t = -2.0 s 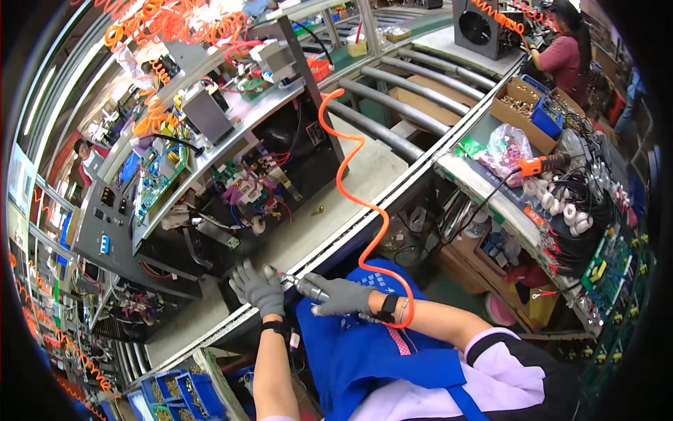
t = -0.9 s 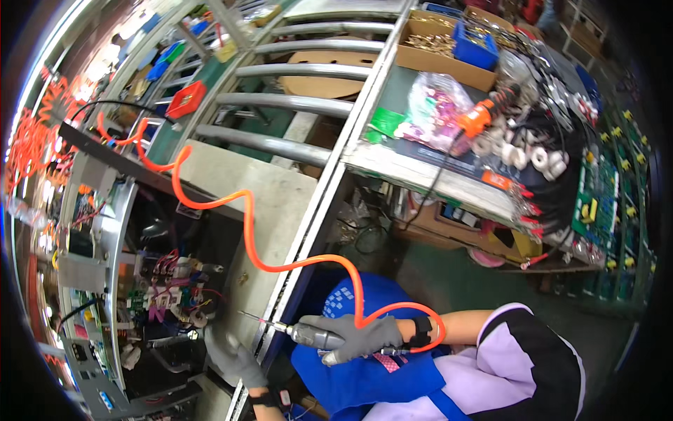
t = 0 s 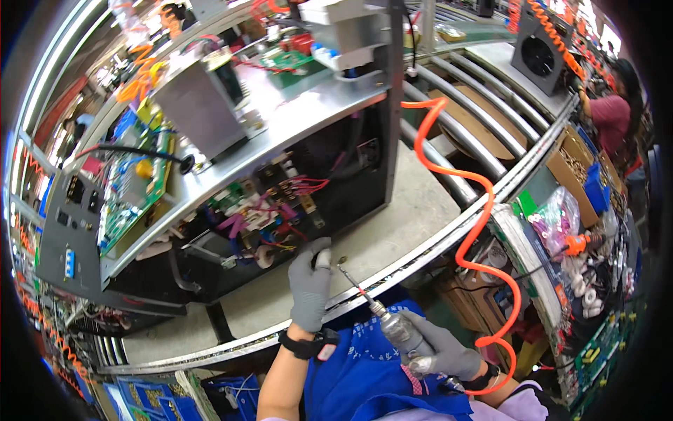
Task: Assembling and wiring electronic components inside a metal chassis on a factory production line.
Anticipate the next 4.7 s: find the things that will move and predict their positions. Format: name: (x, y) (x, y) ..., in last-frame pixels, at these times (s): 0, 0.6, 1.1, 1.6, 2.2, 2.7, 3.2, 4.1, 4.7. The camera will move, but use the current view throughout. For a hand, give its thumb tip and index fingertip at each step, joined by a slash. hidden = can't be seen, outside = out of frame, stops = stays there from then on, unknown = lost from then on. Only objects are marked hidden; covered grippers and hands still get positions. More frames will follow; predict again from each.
silver pneumatic screwdriver with orange hose: (405, 337) (391, 365) (414, 347) (398, 345) (373, 332) (351, 319) (328, 313) (251, 322) (229, 317)
small brass screw: hidden (307, 307) (338, 255) (311, 253) (288, 244) hidden hidden hidden hidden
left hand: (327, 251)/(326, 240) (294, 298)/(308, 298) (336, 254)/(320, 233) (297, 243)/(297, 232) (297, 246)/(299, 240) (290, 243)/(299, 241) (283, 245)/(292, 237) (241, 368)/(243, 349) (212, 361)/(230, 350)
right hand: (408, 368)/(399, 318) (413, 378)/(373, 349) (429, 377)/(403, 319) (412, 374)/(385, 316) (379, 357)/(364, 305) (357, 336)/(342, 293) (324, 341)/(326, 285) (255, 343)/(269, 319) (242, 337)/(252, 315)

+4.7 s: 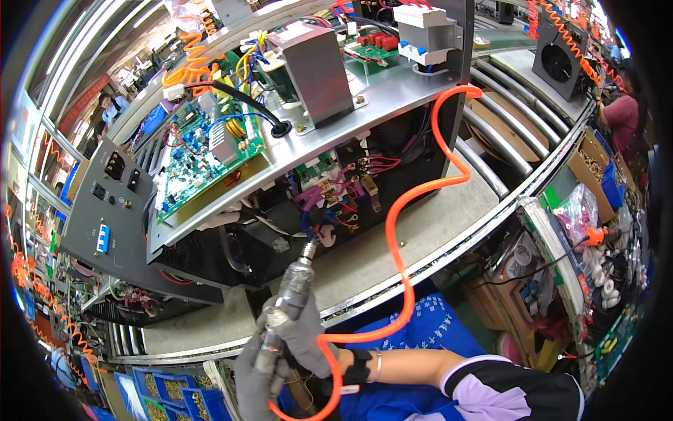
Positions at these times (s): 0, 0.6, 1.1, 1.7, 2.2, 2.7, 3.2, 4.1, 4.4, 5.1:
silver pneumatic screwdriver with orange hose: (288, 298) (415, 275) (431, 267) (332, 290) (323, 299) (402, 285) (370, 298) (337, 302) (334, 301) (388, 282)
left hand: (271, 343)/(282, 335) (351, 210)/(352, 187) (352, 195)/(351, 174) (326, 200)/(327, 182) (317, 215)/(319, 195) (343, 227)/(334, 219) (338, 197)/(345, 204) (339, 197)/(343, 202) (343, 194)/(348, 201) (341, 193)/(348, 203)
right hand: (302, 317)/(310, 297) (426, 258)/(402, 281) (429, 262)/(415, 272) (317, 306)/(326, 284) (307, 311)/(313, 292) (411, 272)/(377, 288) (366, 307)/(355, 296) (331, 308)/(325, 299) (325, 310)/(323, 294) (382, 285)/(373, 289)

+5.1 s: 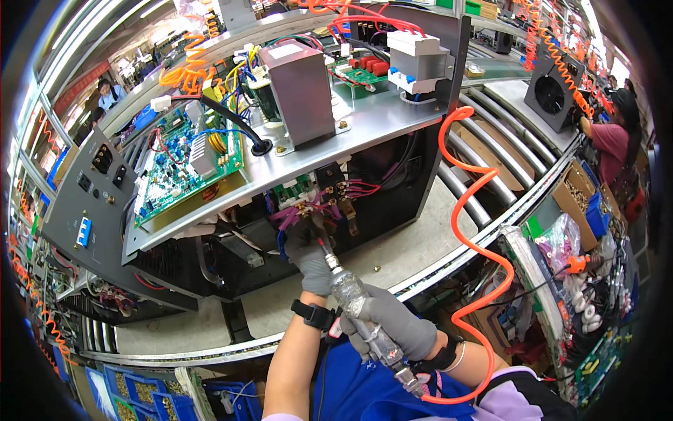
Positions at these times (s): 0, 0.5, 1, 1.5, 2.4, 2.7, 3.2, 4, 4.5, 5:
silver pneumatic screwdriver with orange hose: (359, 305) (359, 308) (420, 355) (424, 364) (411, 375) (414, 362) (421, 355) (394, 344) (379, 327) (366, 328)
small brass screw: (376, 268) (376, 268) (376, 268) (359, 295) (336, 324) (348, 291) (366, 280) (342, 264) (339, 249) hidden
left hand: (317, 212)/(325, 223) (315, 213)/(323, 226) (368, 271)/(361, 260) (357, 286)/(363, 282) (323, 317)/(331, 314) (326, 282)/(332, 279) (305, 246)/(312, 232) (317, 251)/(320, 234) stops
right hand: (352, 308)/(343, 311) (355, 310)/(346, 311) (429, 378)/(401, 353) (427, 382)/(408, 360) (413, 394)/(393, 374) (414, 383)/(394, 358) (426, 374)/(403, 352) (389, 361)/(375, 339) (376, 334)/(363, 325) (358, 333)/(351, 320)

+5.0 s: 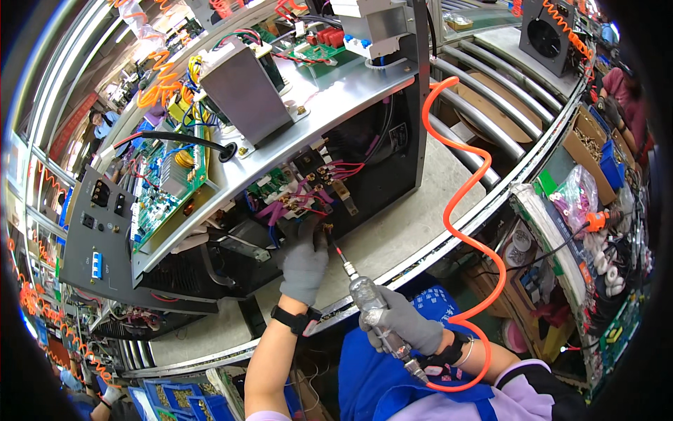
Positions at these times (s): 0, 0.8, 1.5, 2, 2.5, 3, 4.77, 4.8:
silver pneumatic screwdriver with orange hose: (374, 310) (374, 291) (350, 302) (331, 314) (339, 312) (346, 321) (508, 226) (508, 227)
left hand: (319, 233)/(316, 216) (308, 242)/(295, 225) (305, 236)/(296, 228) (298, 229)/(295, 222) (298, 227)/(295, 221) (299, 225)/(295, 219) (255, 257)/(262, 258) (254, 255)/(261, 255)
right hand: (365, 317)/(359, 304) (384, 285)/(356, 282) (376, 281)/(334, 294) (339, 311)/(332, 310) (340, 310)/(328, 297) (348, 319)/(339, 305) (519, 236)/(508, 237) (516, 244)/(505, 245)

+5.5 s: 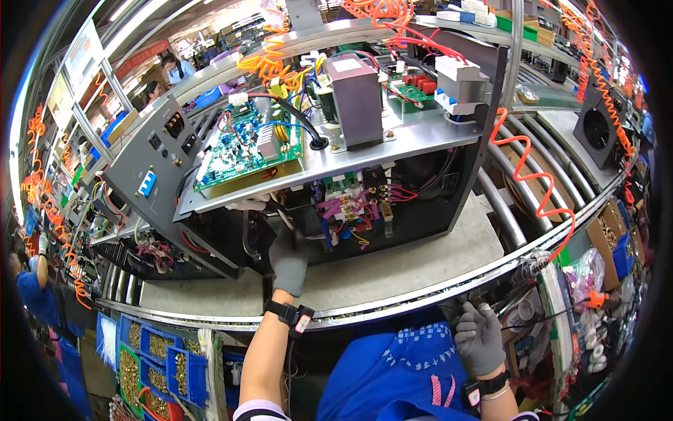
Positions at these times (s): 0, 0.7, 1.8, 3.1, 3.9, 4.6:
metal chassis with electronics: (331, 168) (304, 180) (297, 195) (338, 155) hidden hidden
left hand: (300, 233)/(296, 233) (317, 304)/(287, 288) (236, 199)/(215, 197) (395, 281)/(380, 243) (460, 343)/(462, 304) (469, 344)/(477, 327)
right hand: (485, 306)/(471, 306) (451, 217)/(454, 199) (452, 231)/(450, 218) (370, 236)/(379, 209) (513, 388)/(542, 377) outside

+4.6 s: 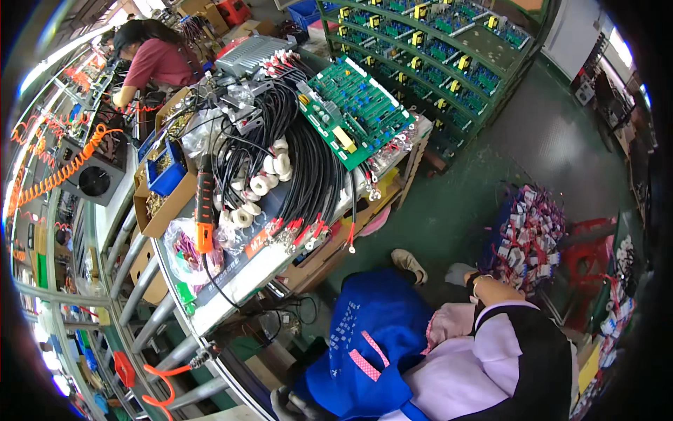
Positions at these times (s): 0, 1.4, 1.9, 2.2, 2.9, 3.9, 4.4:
green circuit board: hidden (500, 36) (500, 36) (498, 41) (470, 32) (524, 282) (559, 396)
left hand: (291, 399)/(275, 393) (369, 183)/(362, 173) (405, 86)/(394, 90) (450, 85)/(441, 88) (467, 41)/(467, 49) (541, 288)/(516, 293) (579, 381)/(567, 388)
right hand: (438, 280)/(440, 276) (509, 177)/(509, 178) (487, 40)/(491, 37) (473, 41)/(476, 36) (508, 65)/(490, 57) unknown

